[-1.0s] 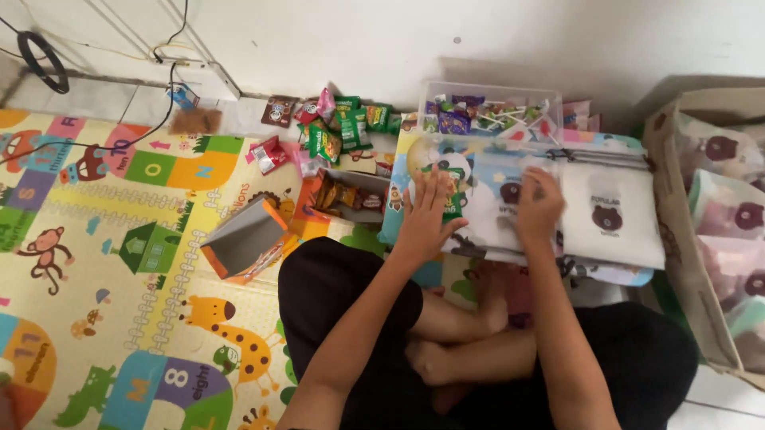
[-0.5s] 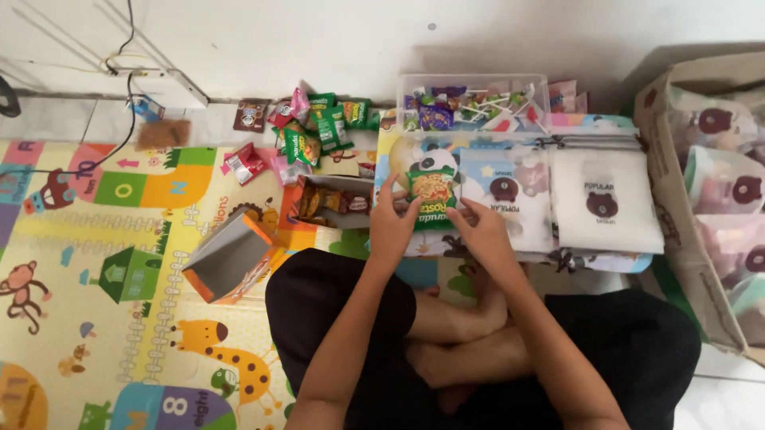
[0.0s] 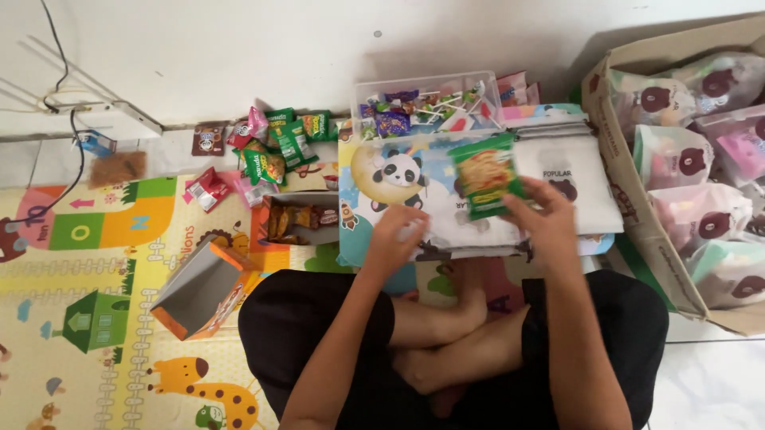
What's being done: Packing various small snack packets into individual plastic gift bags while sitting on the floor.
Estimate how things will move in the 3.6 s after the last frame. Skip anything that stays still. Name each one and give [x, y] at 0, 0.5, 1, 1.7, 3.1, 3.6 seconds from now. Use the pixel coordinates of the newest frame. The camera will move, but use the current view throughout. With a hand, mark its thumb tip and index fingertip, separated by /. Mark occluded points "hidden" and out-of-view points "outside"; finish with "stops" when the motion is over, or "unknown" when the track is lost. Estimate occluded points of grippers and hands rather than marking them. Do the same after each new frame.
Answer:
green Garuda Rosta snack packet: [486, 177] [530, 207] [492, 270] [475, 219] [430, 224] [431, 226]
translucent drawstring gift bag with bear print: [460, 203] [458, 192] [465, 193] [454, 193] [453, 247] [452, 249]
left hand: [428, 223]/[428, 216] [454, 245]/[452, 239] [457, 233]/[457, 230] [475, 242]/[473, 240] [437, 241]/[417, 209] [435, 244]/[416, 214]
right hand: [507, 200]/[517, 179] [564, 224]/[565, 199] [513, 270]/[510, 255] [498, 238]/[500, 230] [476, 252]/[474, 247] [484, 259]/[478, 253]

